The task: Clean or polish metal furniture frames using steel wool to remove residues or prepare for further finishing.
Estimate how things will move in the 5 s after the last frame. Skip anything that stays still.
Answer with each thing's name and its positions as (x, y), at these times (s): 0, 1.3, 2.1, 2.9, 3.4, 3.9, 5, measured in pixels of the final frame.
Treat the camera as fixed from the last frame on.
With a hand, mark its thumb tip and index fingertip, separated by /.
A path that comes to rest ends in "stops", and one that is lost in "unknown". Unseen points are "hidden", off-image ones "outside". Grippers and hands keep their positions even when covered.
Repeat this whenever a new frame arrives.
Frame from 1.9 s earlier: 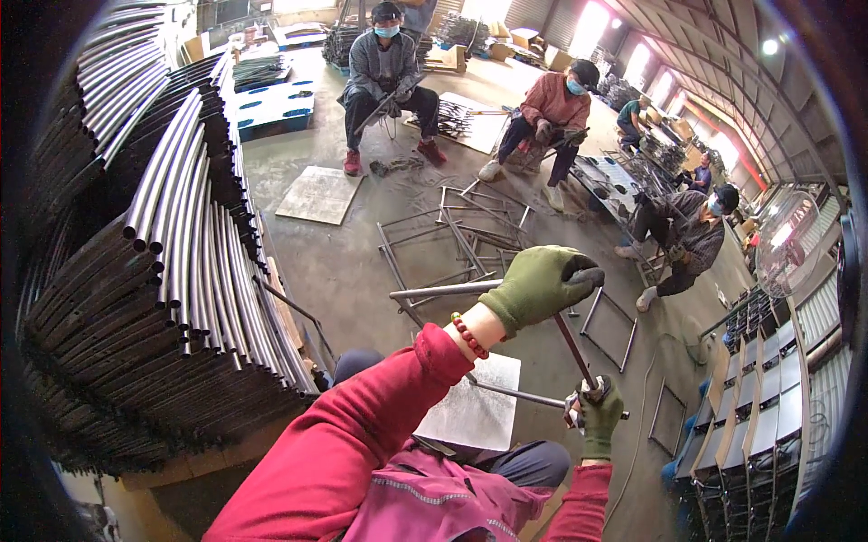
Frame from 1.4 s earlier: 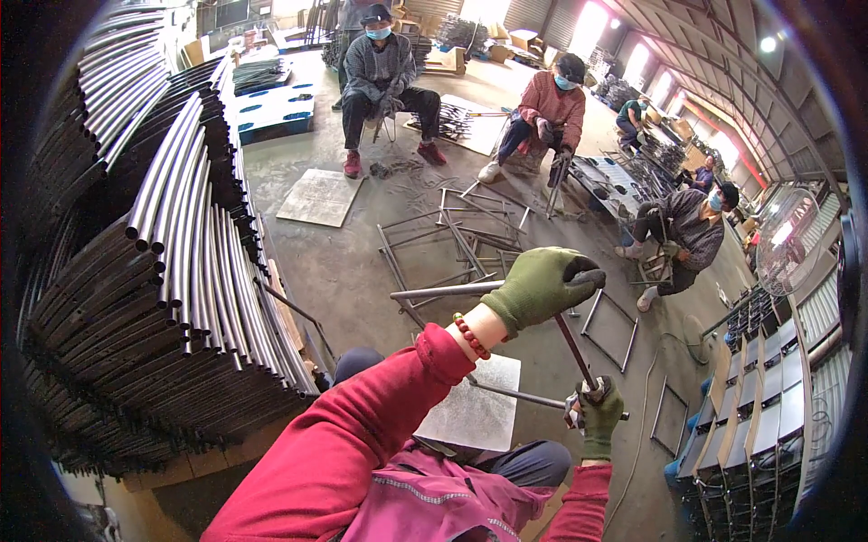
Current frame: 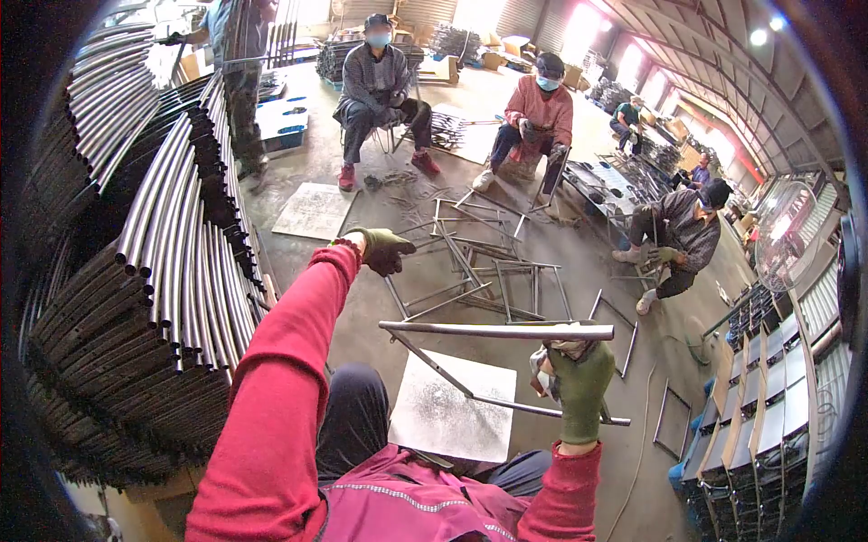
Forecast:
rectangular metal tube frame: (499, 363) (517, 369) (504, 363) (488, 364) (497, 373) stops
dirty gray cleaning rag: (549, 366) (529, 378) (522, 368) (518, 370) (515, 375) (513, 387) hidden
left hand: (415, 248)/(405, 263) (520, 269)/(531, 221) (476, 301)/(470, 289) (381, 206)/(396, 198) (549, 344)/(572, 281) (607, 339)/(611, 322) (607, 330)/(622, 314)
right hand: (546, 343)/(567, 335) (524, 366)/(544, 356) (516, 364)/(535, 349) (518, 357)/(531, 349) (511, 358)/(527, 350) (523, 341)/(543, 313) (531, 338)/(559, 314)

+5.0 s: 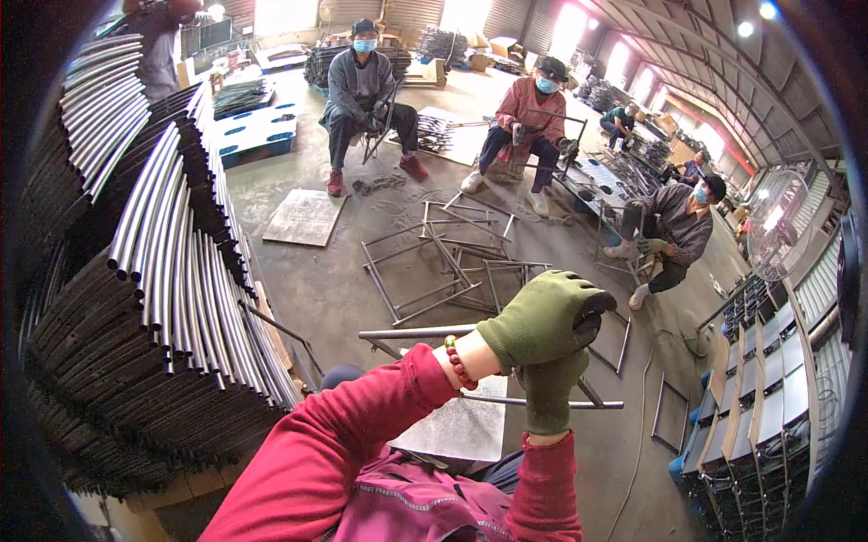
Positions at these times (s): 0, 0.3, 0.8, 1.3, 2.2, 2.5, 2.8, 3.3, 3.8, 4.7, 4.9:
rectangular metal tube frame: (488, 366) (495, 368) (527, 368) (503, 356) (495, 359) (481, 346) (506, 357) (514, 365) (514, 370) (504, 338) (474, 329)
dirty gray cleaning rag: hidden hidden hidden (543, 376) (520, 368) (561, 382) (540, 363) (523, 390) (533, 412) (607, 369) (584, 354)
left hand: (592, 324)/(608, 307) (597, 327)/(614, 311) (578, 319)/(599, 305) (515, 256)/(532, 251) (594, 319)/(606, 305) (563, 275)/(572, 268) (589, 304)/(598, 297) (585, 339)/(604, 332) (567, 302)/(579, 301) (515, 247)/(521, 244) (469, 242)/(480, 241)
right hand: (518, 335)/(545, 310) (525, 329)/(545, 308) (513, 332)/(528, 326) (538, 369)/(556, 354) (526, 343)/(546, 324) (565, 371)/(573, 364) (540, 347)/(557, 336) (515, 363)/(523, 343) (524, 397)/(519, 389) (608, 363)/(607, 360) (597, 338)/(595, 340)

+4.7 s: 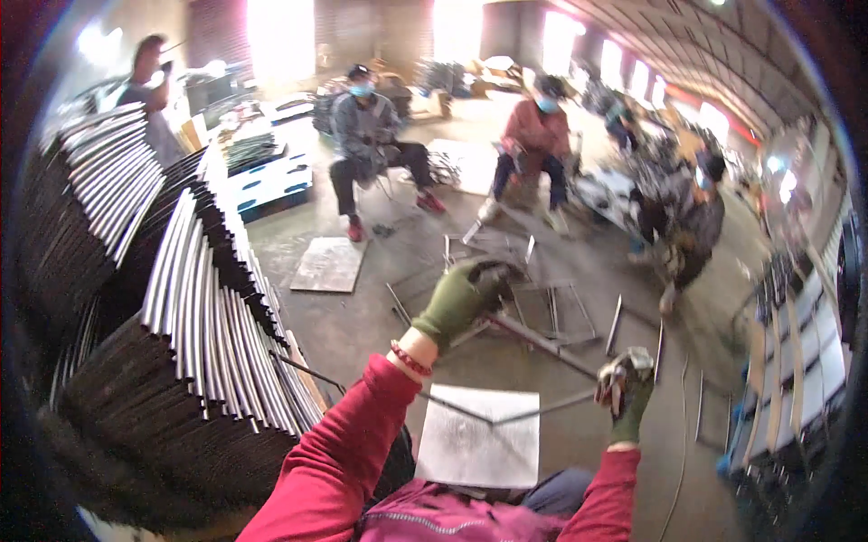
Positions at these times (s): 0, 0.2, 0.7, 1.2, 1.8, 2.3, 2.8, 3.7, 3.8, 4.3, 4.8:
rectangular metal tube frame: (509, 363) (477, 359) (493, 368) (521, 381) (491, 384) (485, 367) (469, 369) (467, 388) (467, 390) (471, 394) (468, 373)
dirty gray cleaning rag: (621, 375) (595, 365) (617, 377) (615, 323) (562, 347) (558, 341) (528, 366) (530, 391) (532, 394) (531, 424) (566, 440)
left hand: (500, 275)/(508, 270) (455, 278)/(467, 274) (456, 283)/(472, 279) (480, 298)/(461, 262) (531, 352)/(533, 343) (511, 328)/(514, 318) (503, 335)/(507, 322) (506, 362)/(512, 343) (507, 364)/(511, 345) (497, 359)/(511, 341) (466, 330)/(478, 308)
right hand: (621, 369)/(620, 366) (605, 347)/(604, 349) (626, 362)/(626, 348) (620, 307)/(622, 303) (556, 332)/(556, 307) (563, 330)/(572, 311) (527, 343)/(536, 336) (533, 372)/(543, 361) (532, 375)/(542, 363) (517, 415)/(514, 402) (565, 428)/(566, 425)

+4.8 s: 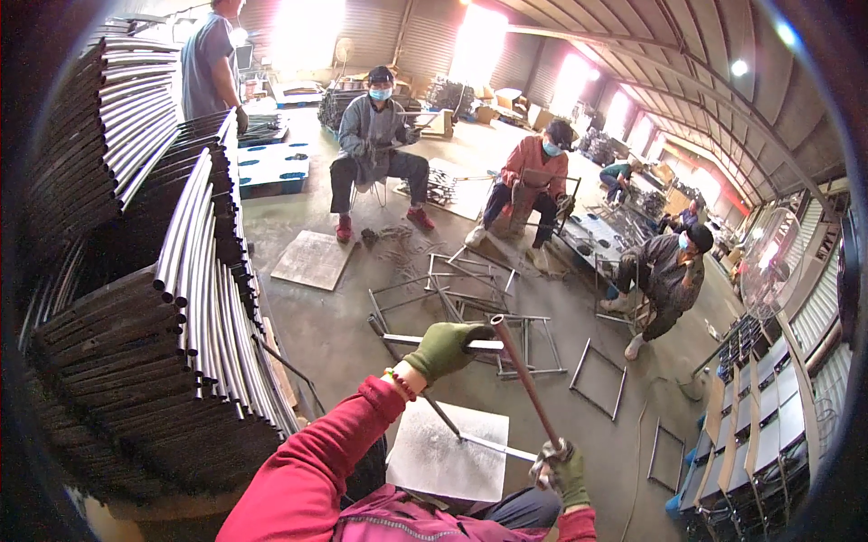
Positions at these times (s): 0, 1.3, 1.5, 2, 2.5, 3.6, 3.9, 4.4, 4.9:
rectangular metal tube frame: (468, 390) (482, 396) (483, 396) (476, 381) (472, 384) (530, 411) (514, 400) (511, 407) (510, 416)
dirty gray cleaning rag: (545, 465) (543, 424) (528, 398) (554, 444) (587, 422) (545, 394) (567, 425) (561, 445) (548, 459)
left hand: (477, 349)/(492, 331) (495, 362)/(505, 349) (497, 365)/(505, 351) (465, 373)/(452, 351) (505, 390)/(504, 387) (535, 365)/(547, 347) (512, 341)/(511, 336) (494, 350)/(505, 336) (488, 360)/(511, 347)
right hand: (546, 454)/(546, 451) (537, 415)/(545, 405) (523, 385)/(532, 375) (551, 430)/(559, 427) (584, 419)/(592, 403) (541, 369)/(561, 354) (563, 419)/(574, 405) (549, 432)/(554, 426) (530, 452)/(529, 444)

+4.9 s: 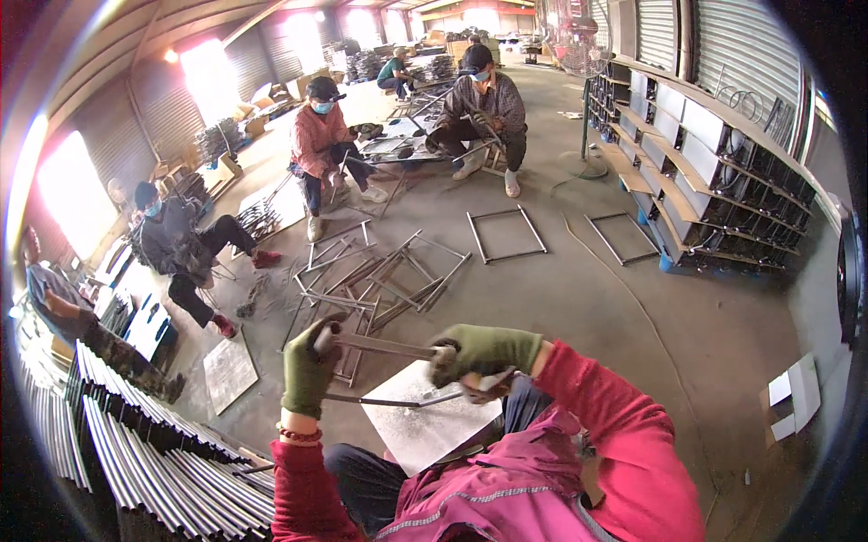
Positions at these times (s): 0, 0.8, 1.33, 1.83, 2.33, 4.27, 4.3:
rectangular metal tube frame: (393, 370) (383, 364) (388, 359) (393, 350) (390, 347) (350, 347) (346, 349)
dirty gray cleaning rag: (464, 371) (479, 320) (505, 305) (492, 257) (452, 239) (409, 330) (419, 337)
left hand: (334, 346)/(339, 319) (305, 339)/(308, 323) (299, 338)/(293, 318) (304, 347)/(302, 347) (323, 352)/(317, 342) (326, 302)/(319, 280) (320, 303)/(312, 282)
right hand: (439, 382)/(436, 374) (474, 300)/(469, 284) (497, 292)/(495, 280) (477, 251)/(478, 231) (438, 230)/(442, 213) (392, 334)/(385, 327) (406, 342)/(398, 335)

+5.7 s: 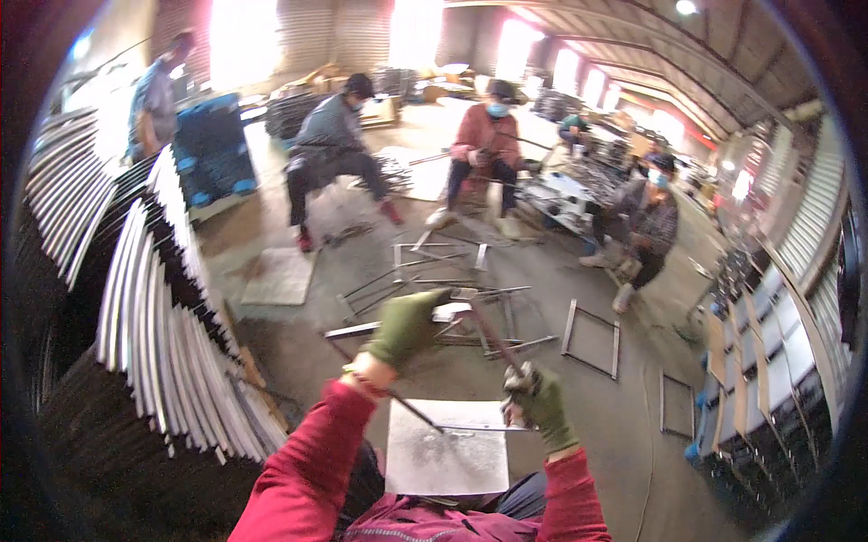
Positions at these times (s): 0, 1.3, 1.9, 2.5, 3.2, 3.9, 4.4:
rectangular metal tube frame: (441, 373) (442, 372) (417, 373) (426, 379) (436, 382) (492, 380) (503, 350)
dirty gray cleaning rag: (517, 393) (524, 420) (522, 431) (525, 462) (535, 470) (551, 471) (578, 486)
left hand: (446, 313)/(448, 293) (433, 314)/(431, 292) (386, 301)/(390, 287) (383, 295)/(391, 280) (418, 306)/(424, 288) (470, 293)/(456, 275) (408, 243)/(394, 215)
right hand: (510, 383)/(516, 383) (511, 416)/(522, 405) (514, 429)/(522, 412) (514, 457)/(522, 449) (531, 459)/(537, 451) (543, 463)/(545, 452) (585, 473)/(586, 464)

